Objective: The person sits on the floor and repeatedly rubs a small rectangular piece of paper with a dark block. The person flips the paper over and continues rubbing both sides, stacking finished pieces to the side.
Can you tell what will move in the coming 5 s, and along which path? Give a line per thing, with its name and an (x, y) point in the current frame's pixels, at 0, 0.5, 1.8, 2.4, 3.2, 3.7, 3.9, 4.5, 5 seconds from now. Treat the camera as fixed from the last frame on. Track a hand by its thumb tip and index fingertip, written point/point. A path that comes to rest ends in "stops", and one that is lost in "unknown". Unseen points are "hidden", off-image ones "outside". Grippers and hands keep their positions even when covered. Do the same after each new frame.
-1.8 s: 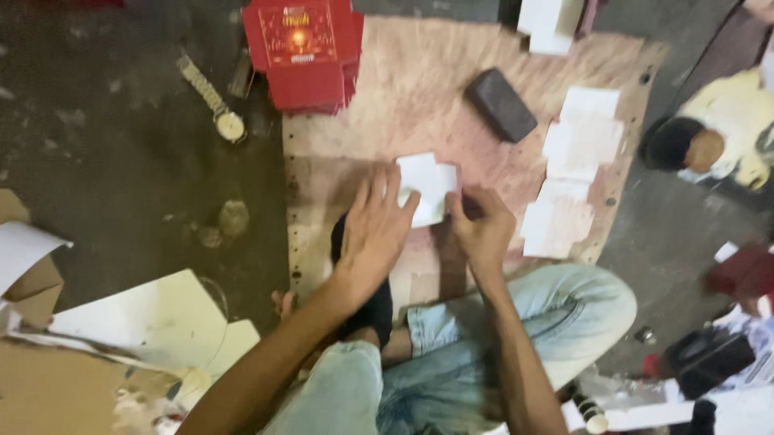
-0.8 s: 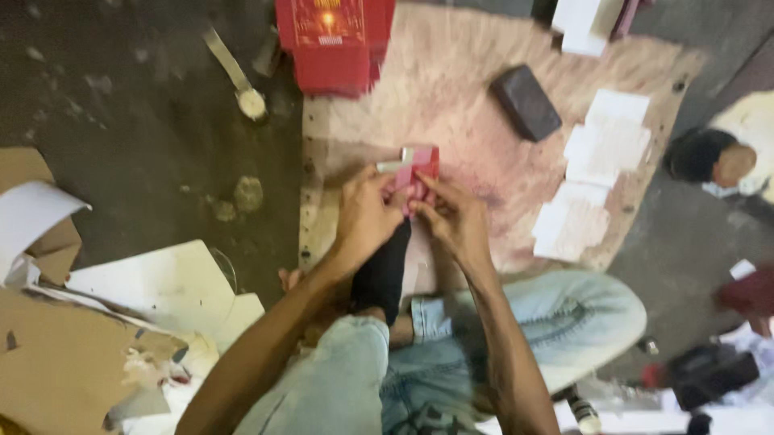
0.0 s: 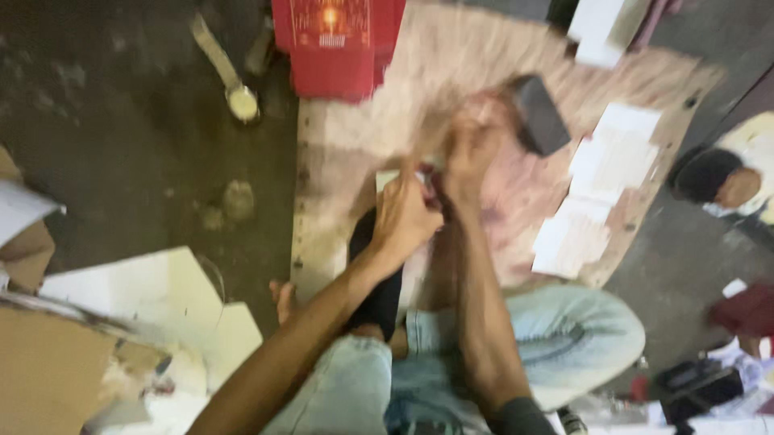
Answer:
dark rectangular block: (539, 115) (539, 115) (539, 115) (531, 103) (480, 185) (486, 169) (447, 183) (511, 127) (535, 118)
bunch of red and white box blanks: (414, 185) (434, 193) (425, 189) (425, 189) (423, 187) (426, 189) (416, 185) (424, 189) (425, 236)
left hand: (441, 203)/(424, 169) (446, 194)/(427, 157) (420, 261)/(449, 205) (430, 259)/(445, 204) (422, 247)/(429, 206) (414, 249)/(417, 209) (415, 244)/(420, 206) (436, 220)/(414, 170) (423, 234)/(437, 207)
right hand: (513, 140)/(554, 106) (558, 205)/(583, 187) (545, 173)/(549, 171) (506, 108)/(560, 73) (470, 179)/(502, 162) (465, 177)/(493, 154) (454, 178)/(484, 155) (484, 164)/(505, 137) (448, 237)/(456, 212)

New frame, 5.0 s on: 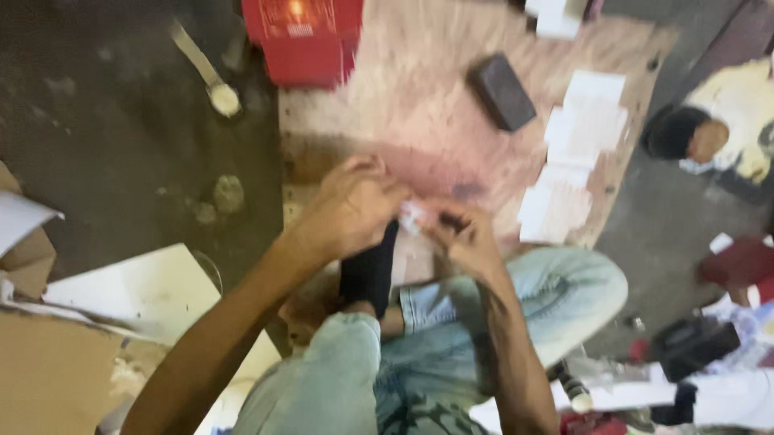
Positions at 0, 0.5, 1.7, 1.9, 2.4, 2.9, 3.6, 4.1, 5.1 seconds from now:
bunch of red and white box blanks: (409, 215) (389, 214) (413, 166) (402, 170) (398, 171) (416, 173) stops
left hand: (404, 210)/(415, 182) (355, 234)/(377, 208) (402, 200)/(398, 164) (413, 188)/(403, 170) (396, 189)/(391, 173) (426, 185)/(410, 172) (427, 180)/(411, 167) (429, 173)/(411, 163) (430, 172)/(410, 152)
right hand: (432, 217)/(438, 192) (412, 244)/(413, 169) (433, 193)/(432, 173) (406, 199)/(409, 189) (409, 200)/(412, 165) (452, 209)/(436, 170) (439, 209)/(439, 164) (512, 120)/(528, 92) (524, 153)/(511, 135)

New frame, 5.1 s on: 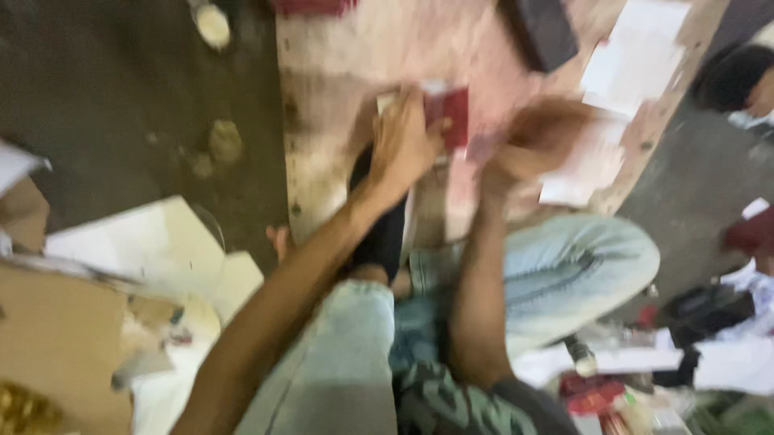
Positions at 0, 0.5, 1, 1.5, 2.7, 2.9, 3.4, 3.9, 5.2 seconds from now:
dark rectangular block: (541, 29) (541, 29) (541, 29) (540, 14) (472, 104) (490, 83) (532, 20) stops
bunch of red and white box blanks: (433, 118) (425, 114) (429, 116) (427, 113) (415, 114) (425, 114) (426, 110) outside outside
left hand: (448, 119)/(426, 95) (415, 143)/(425, 88) (428, 201)/(448, 128) (436, 192)/(450, 126) (420, 183)/(422, 133) (417, 179)/(418, 131) (442, 149)/(407, 93) (369, 58)/(356, 12) (412, 115)/(426, 78)
right hand: (564, 94)/(549, 72) (427, 138)/(444, 121) (551, 68)/(539, 62) (513, 24)/outside (463, 108)/(488, 71) (471, 104)/(499, 64) (509, 77)/(533, 45) outside (445, 122)/(504, 68)

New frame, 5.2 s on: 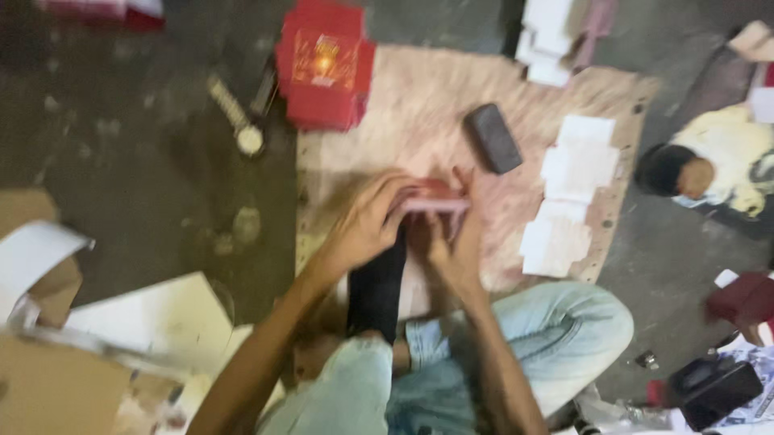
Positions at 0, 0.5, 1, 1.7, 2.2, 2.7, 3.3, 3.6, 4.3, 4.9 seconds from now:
bunch of red and white box blanks: (429, 202) (413, 211) (389, 241) (415, 208) (398, 207) (411, 207) (410, 206) (416, 208) stops
left hand: (401, 206)/(411, 179) (386, 226)/(384, 196) (357, 258)/(382, 234) (400, 245)/(403, 209) (390, 215)/(381, 206) (414, 245)/(436, 213) (420, 250)/(442, 213) (419, 249)/(442, 210) (429, 300)/(442, 252) (423, 260)/(418, 224)
right hand: (428, 210)/(471, 170) (426, 228)/(449, 200) (427, 265)/(417, 203) (441, 212)/(448, 205) (395, 229)/(402, 210) (432, 221)/(436, 195) (484, 150)/(467, 175) (546, 210)/(518, 210) (502, 154)/(506, 143) (445, 204)/(452, 194)

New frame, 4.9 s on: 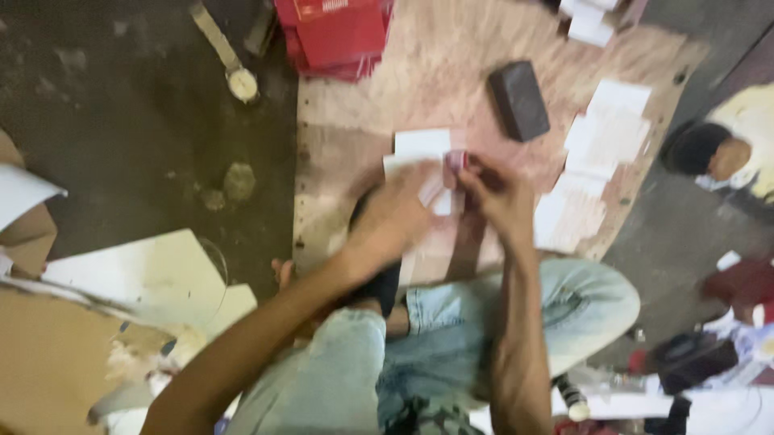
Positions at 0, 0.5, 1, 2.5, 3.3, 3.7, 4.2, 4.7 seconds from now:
dark rectangular block: (518, 100) (518, 100) (514, 94) (509, 92) (520, 85) stops
bunch of red and white box blanks: (427, 167) (437, 173) (436, 167) (431, 167) (462, 165) (399, 207) (404, 208) (425, 166)
single red box blank with gold print: hidden (323, 200) (286, 183) stops
left hand: (428, 229)/(426, 190) (443, 215)/(472, 145) (444, 215)/(461, 149) (425, 188)/(419, 149) (437, 180)/(416, 141) (361, 228)/(379, 200) (367, 237)/(391, 208) (410, 211)/(418, 174)
right hand: (456, 171)/(464, 160) (456, 210)/(487, 156) (481, 99)/(520, 59) (476, 134)/(495, 105) (473, 180)/(480, 157) (420, 247)/(441, 172) (428, 227)/(440, 199) (453, 192)/(460, 181)

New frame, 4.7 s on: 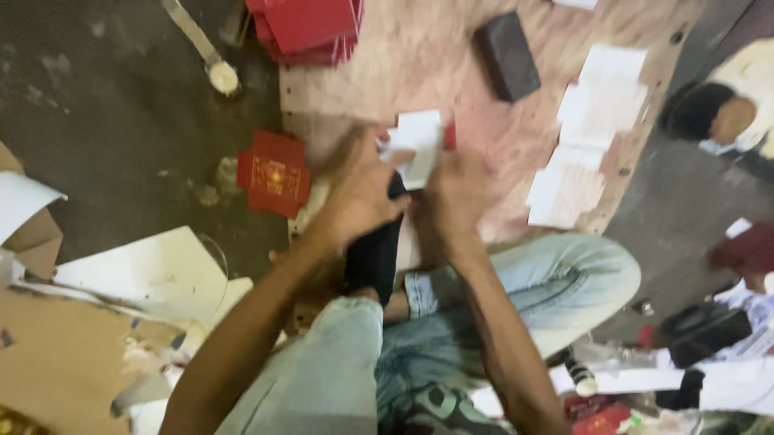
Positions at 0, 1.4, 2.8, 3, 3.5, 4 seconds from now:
left hand: (403, 195)/(409, 157) (441, 156)/(421, 138) (422, 154)/(409, 124) (404, 176)/(418, 133) (425, 222)/(442, 169) (430, 218)/(446, 161)
right hand: (448, 173)/(454, 161) (501, 135)/(504, 108) (438, 162)/(446, 167) (415, 175)/(425, 167) (493, 111)/(507, 97) (479, 60)/(517, 41)

